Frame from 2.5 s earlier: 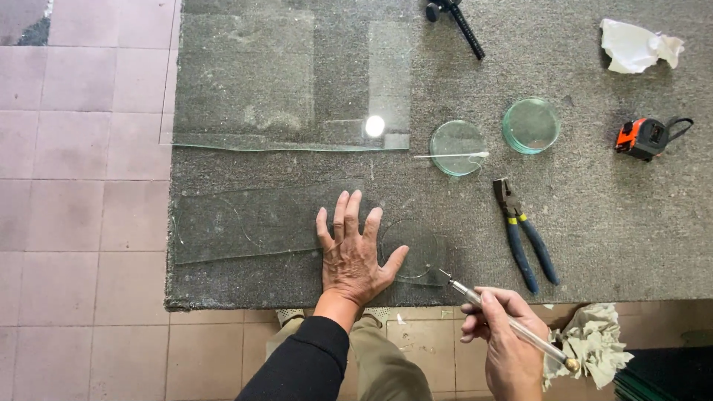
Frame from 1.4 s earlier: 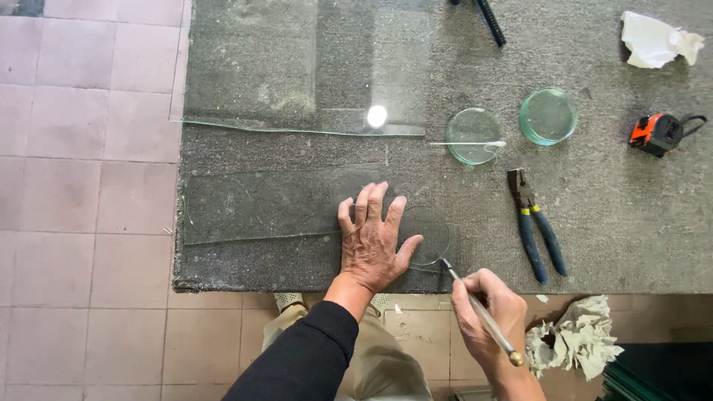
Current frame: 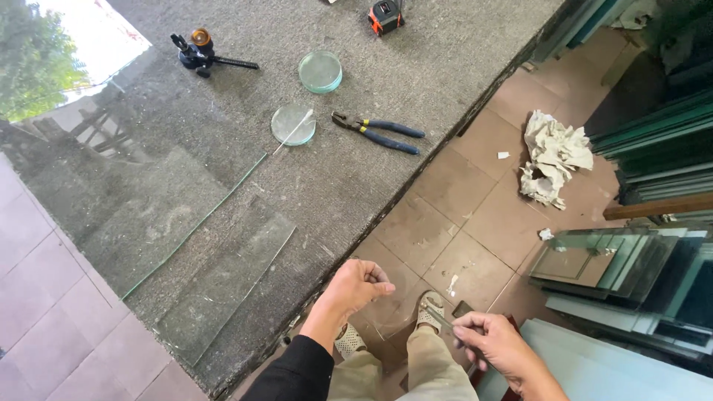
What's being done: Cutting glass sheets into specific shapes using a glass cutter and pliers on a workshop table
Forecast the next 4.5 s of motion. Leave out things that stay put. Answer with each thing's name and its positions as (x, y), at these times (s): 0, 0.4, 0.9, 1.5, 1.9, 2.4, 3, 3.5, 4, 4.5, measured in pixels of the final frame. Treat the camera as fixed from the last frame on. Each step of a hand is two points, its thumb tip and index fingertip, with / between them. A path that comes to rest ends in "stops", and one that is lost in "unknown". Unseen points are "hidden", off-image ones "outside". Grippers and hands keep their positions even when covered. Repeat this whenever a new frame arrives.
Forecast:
pen-style glass cutter with brass end: (455, 330) (462, 327) (458, 304) (448, 150) (405, 68) (350, 179) (259, 229) (208, 325) (196, 355) (196, 364)
clear glass disc: (392, 303) (395, 295) (351, 246) (304, 132) (317, 70) (321, 73) hidden hidden hidden hidden
clear glass strip: (228, 284) (228, 284) (228, 284) (228, 284) (228, 284) (228, 284) (228, 284) (221, 296) stops
left hand: (395, 289)/(385, 290) (398, 281)/(390, 284) (338, 247)/(336, 248) (294, 138)/(292, 135) (302, 79)/(290, 75) (232, 374)/(220, 375) (163, 345)/(169, 357) (162, 349)/(160, 363) (165, 348)/(167, 362) (170, 345)/(169, 360)
right hand: (454, 330)/(451, 337) (459, 327)/(457, 332) (460, 310)/(457, 304) (449, 167)/(452, 150) (417, 82)/(411, 62) (352, 187)/(352, 186) (260, 242)/(276, 240) (190, 338)/(189, 331) (180, 356)/(187, 357) (180, 357)/(191, 359)

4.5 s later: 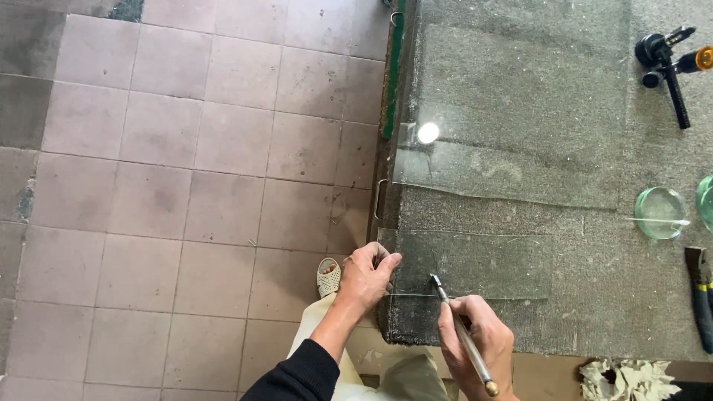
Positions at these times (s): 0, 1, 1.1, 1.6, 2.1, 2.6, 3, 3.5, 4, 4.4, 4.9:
pen-style glass cutter with brass end: (463, 335) (471, 271) (471, 272) (465, 280) (470, 303) (510, 299) (601, 303) outside outside outside outside
clear glass strip: (466, 265) (459, 264) (458, 264) (457, 264) (438, 263) (466, 267) stops
clear glass piece with scored circle: hidden hidden hidden hidden hidden (344, 264) (406, 302) (583, 323) (583, 320) (577, 319) (577, 319)
left hand: (398, 256)/(389, 268) (397, 254)/(390, 262) (398, 254)/(390, 263) (397, 253)/(389, 263) (368, 251)/(360, 261) (344, 260)/(340, 268) (401, 313)/(400, 306) (596, 341)/(585, 331) (571, 321)/(562, 319) (580, 324)/(575, 309) (583, 324)/(579, 305)
right hand: (446, 308)/(451, 318) (447, 249)/(452, 265) (446, 249)/(452, 265) (443, 256)/(457, 276) (493, 304)/(481, 251) (508, 304)/(489, 266) (578, 307)/(572, 306) outside (667, 387)/(666, 392) (641, 375)/(646, 390) (626, 375)/(644, 397)

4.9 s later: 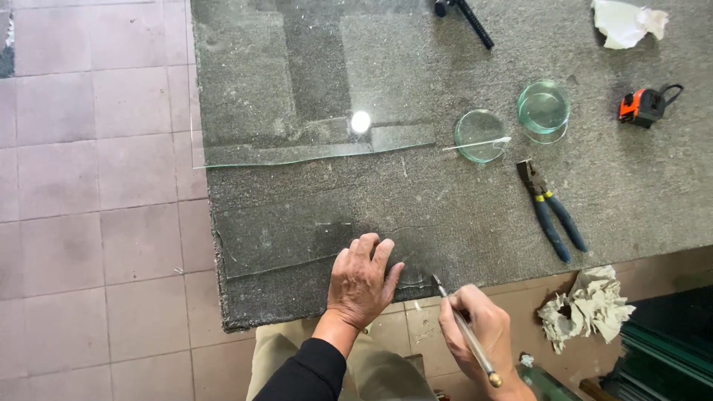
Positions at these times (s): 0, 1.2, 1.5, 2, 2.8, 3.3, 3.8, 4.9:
pen-style glass cutter with brass end: (466, 331) (425, 376) (398, 366) (383, 341) (390, 344) (402, 360) (425, 360) (489, 198)
clear glass piece with scored circle: (403, 257) (423, 270) (413, 282) (404, 281) (417, 283) (412, 285) (410, 291) (416, 283)
left hand: (400, 263)/(390, 245) (419, 252)/(422, 250) (423, 272)/(431, 262) (415, 274)/(434, 232) (417, 275)/(437, 235) (416, 273)/(435, 234) (408, 289)/(432, 274) (414, 272)/(397, 263)
right hand: (445, 302)/(461, 320) (434, 394)/(429, 383) (406, 378)/(399, 373) (397, 356)/(389, 350) (407, 367)/(400, 365) (424, 382)/(418, 388) (436, 377)/(429, 379) (556, 252)/(562, 243)

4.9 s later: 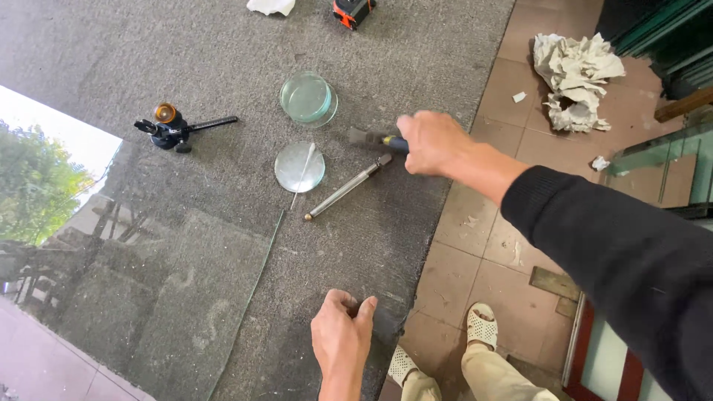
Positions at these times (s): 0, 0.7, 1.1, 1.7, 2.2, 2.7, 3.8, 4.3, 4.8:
blue-handled pliers: (396, 143) outside (432, 392) (437, 391) (442, 389) (445, 393) hidden hidden hidden
clear glass piece with scored circle: (381, 306) (387, 307) (385, 303) (388, 306) (388, 303) (386, 302) (360, 280) (307, 100) (309, 96)
left hand: (371, 301)/(355, 311) (382, 302)/(356, 311) (383, 305)/(355, 309) (382, 306)/(357, 312) (394, 308)/(356, 307) (396, 309)/(354, 305) (348, 280)/(343, 278) (296, 121)/(288, 117) (345, 121)/(308, 56)
right hand: (422, 158)/(418, 147) outside outside outside/(432, 399) outside outside unknown

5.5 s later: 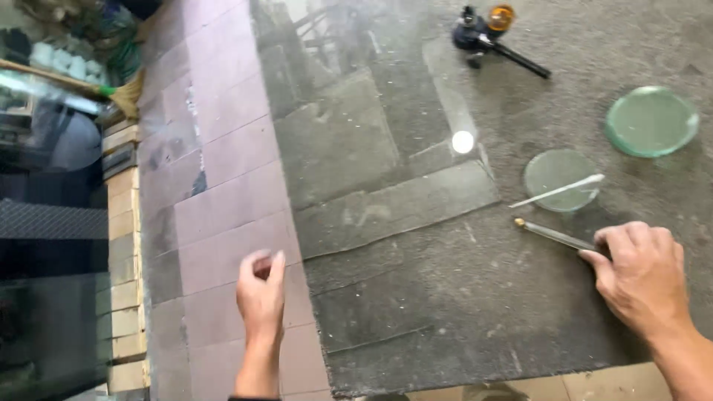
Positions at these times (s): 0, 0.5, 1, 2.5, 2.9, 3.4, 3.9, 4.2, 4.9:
pen-style glass cutter with brass end: (568, 239) (433, 284) (376, 365) (318, 392) (300, 331) (300, 330) (338, 336) (346, 363) (366, 339)
clear glass strip: (368, 312) (368, 312) (331, 321) (327, 317) (325, 321) (321, 319) (315, 320) (338, 318) (342, 312)
left hand: (287, 254)/(279, 249) (317, 319)/(313, 317) (299, 313)/(292, 323) (305, 316)/(300, 323) (305, 319)/(299, 325) (302, 319)/(297, 325) (297, 322)/(294, 327) (296, 321)/(293, 327) (253, 317)/(253, 319)
right hand: (585, 258)/(600, 247) (420, 305)/(429, 307) (364, 350)/(359, 349) (317, 368)/(326, 386) (296, 312)/(302, 328) (300, 310)/(305, 328) (350, 336)/(337, 297) (371, 363)/(348, 312) (367, 335)/(355, 312)

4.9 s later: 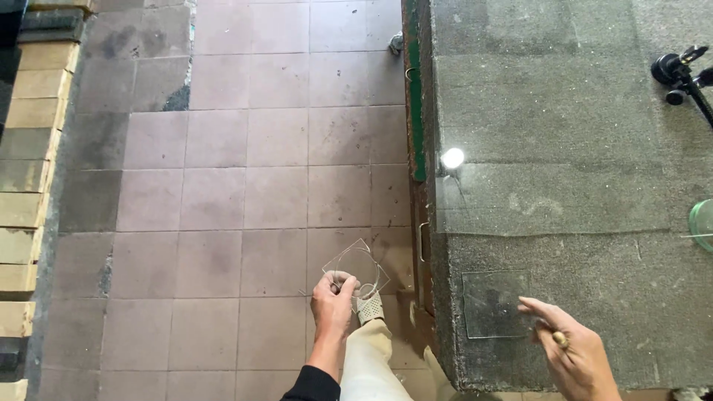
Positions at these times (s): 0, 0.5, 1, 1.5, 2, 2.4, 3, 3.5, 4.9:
pen-style glass cutter with brass end: (553, 334) (452, 310) (483, 326) (584, 382) (635, 376) outside outside (534, 338) (634, 400)
clear glass strip: (497, 303) (497, 303) (497, 303) (497, 303) (497, 303) (497, 303) (497, 303) (472, 300) (490, 317)
clear round-cut glass piece: (355, 271) (388, 304) (400, 294) (515, 320) (548, 312) (656, 311) (654, 302) stops
left hand: (352, 282)/(351, 284) (383, 315)/(379, 319) (429, 308)/(421, 305) (522, 323)/(526, 302) (552, 305)/(556, 317) (671, 319)/(679, 300) (402, 311)/(397, 303) (459, 298)/(441, 297) (471, 321)/(471, 332)
right hand: (539, 329)/(520, 303) (420, 324)/(427, 334) (450, 335)/(459, 348) (553, 344)/(548, 362) (598, 347)/(586, 364) unknown

